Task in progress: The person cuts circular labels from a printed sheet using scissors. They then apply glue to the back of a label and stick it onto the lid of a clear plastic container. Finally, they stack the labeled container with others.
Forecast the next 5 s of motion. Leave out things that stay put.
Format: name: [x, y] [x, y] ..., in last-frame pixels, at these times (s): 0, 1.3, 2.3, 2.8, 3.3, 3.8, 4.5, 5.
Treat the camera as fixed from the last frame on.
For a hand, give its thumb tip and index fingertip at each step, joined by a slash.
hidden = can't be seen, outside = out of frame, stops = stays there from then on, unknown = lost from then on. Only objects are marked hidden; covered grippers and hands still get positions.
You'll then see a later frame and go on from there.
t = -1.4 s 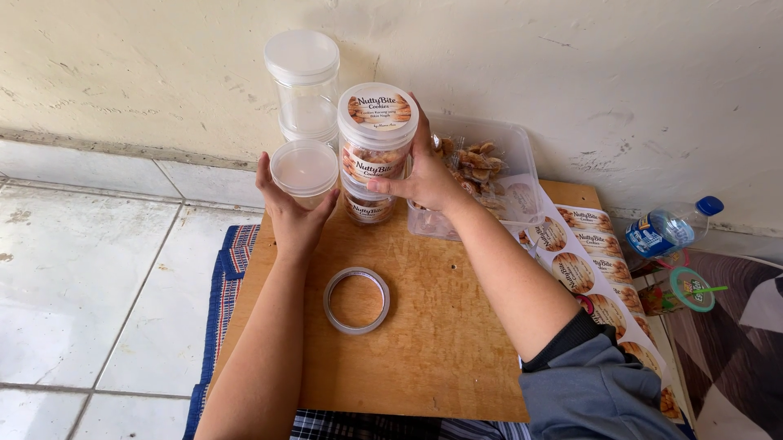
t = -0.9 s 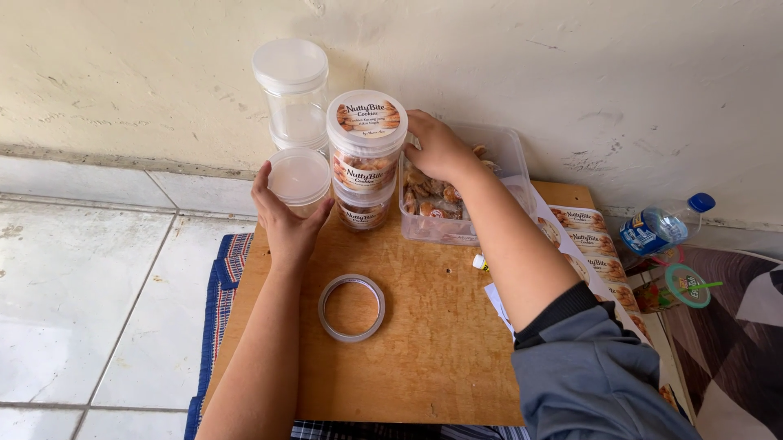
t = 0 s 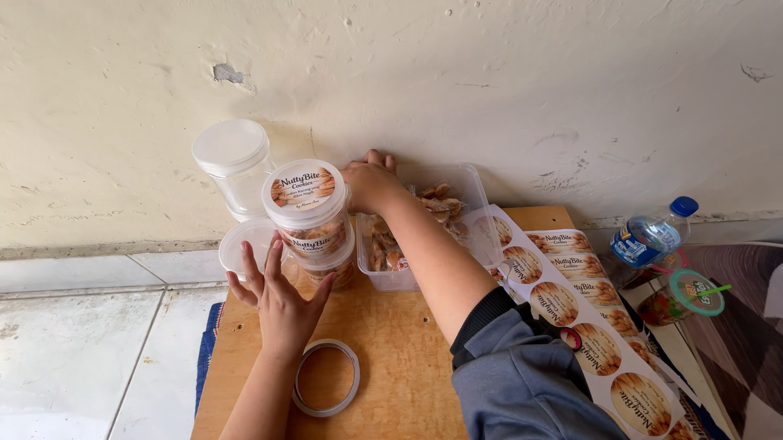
labeled NuttyBite cookie jar: [310, 211] [310, 211] [318, 199] [313, 173] stops
labeled NuttyBite cookie jar: [328, 264] [328, 264] [328, 250] [327, 223] stops
empty clear plastic jar: hidden [382, 336] [375, 330] [375, 330] [381, 325] [455, 373] [449, 328] [439, 319]
translucent plastic screw lid: hidden [386, 303] [379, 308] [379, 308] [379, 310] [468, 355] [492, 313] [483, 302]
left hand: [334, 274]/[280, 245] [313, 286]/[274, 245] [280, 256]/[236, 250] [287, 260]/[241, 250] [289, 260]/[243, 249] [300, 279]/[260, 262] [455, 388]/[429, 303] [447, 373]/[415, 296]
right hand: [342, 209]/[338, 192] [405, 342]/[386, 291] [311, 295]/[317, 296] [305, 273]/[308, 255] [363, 376]/[346, 305] [456, 423]/[442, 344] [513, 321]/[496, 282] [490, 320]/[474, 265]

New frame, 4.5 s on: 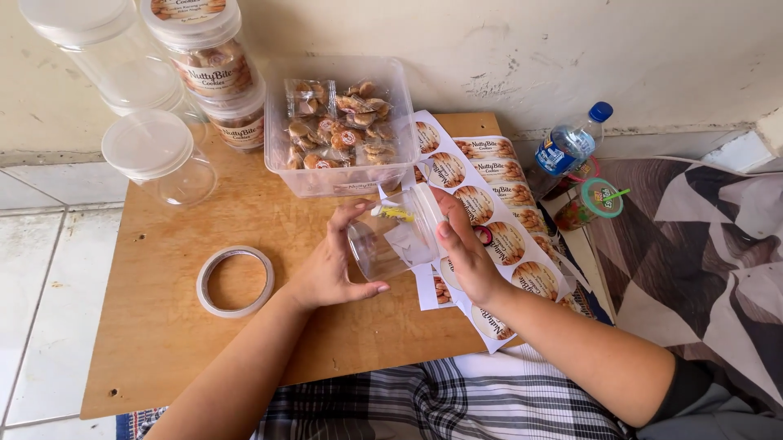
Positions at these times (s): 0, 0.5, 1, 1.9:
empty clear plastic jar: [389, 238] [379, 229] [374, 232] [362, 230]
translucent plastic screw lid: [431, 221] [422, 210] [418, 224] [450, 228]
left hand: [388, 289]/[363, 208] [381, 276]/[350, 203] [341, 233]/[359, 201] [312, 196]/[381, 210]
right hand: [445, 221]/[434, 186] [420, 218]/[409, 166] [402, 252]/[406, 177] [435, 270]/[454, 191]

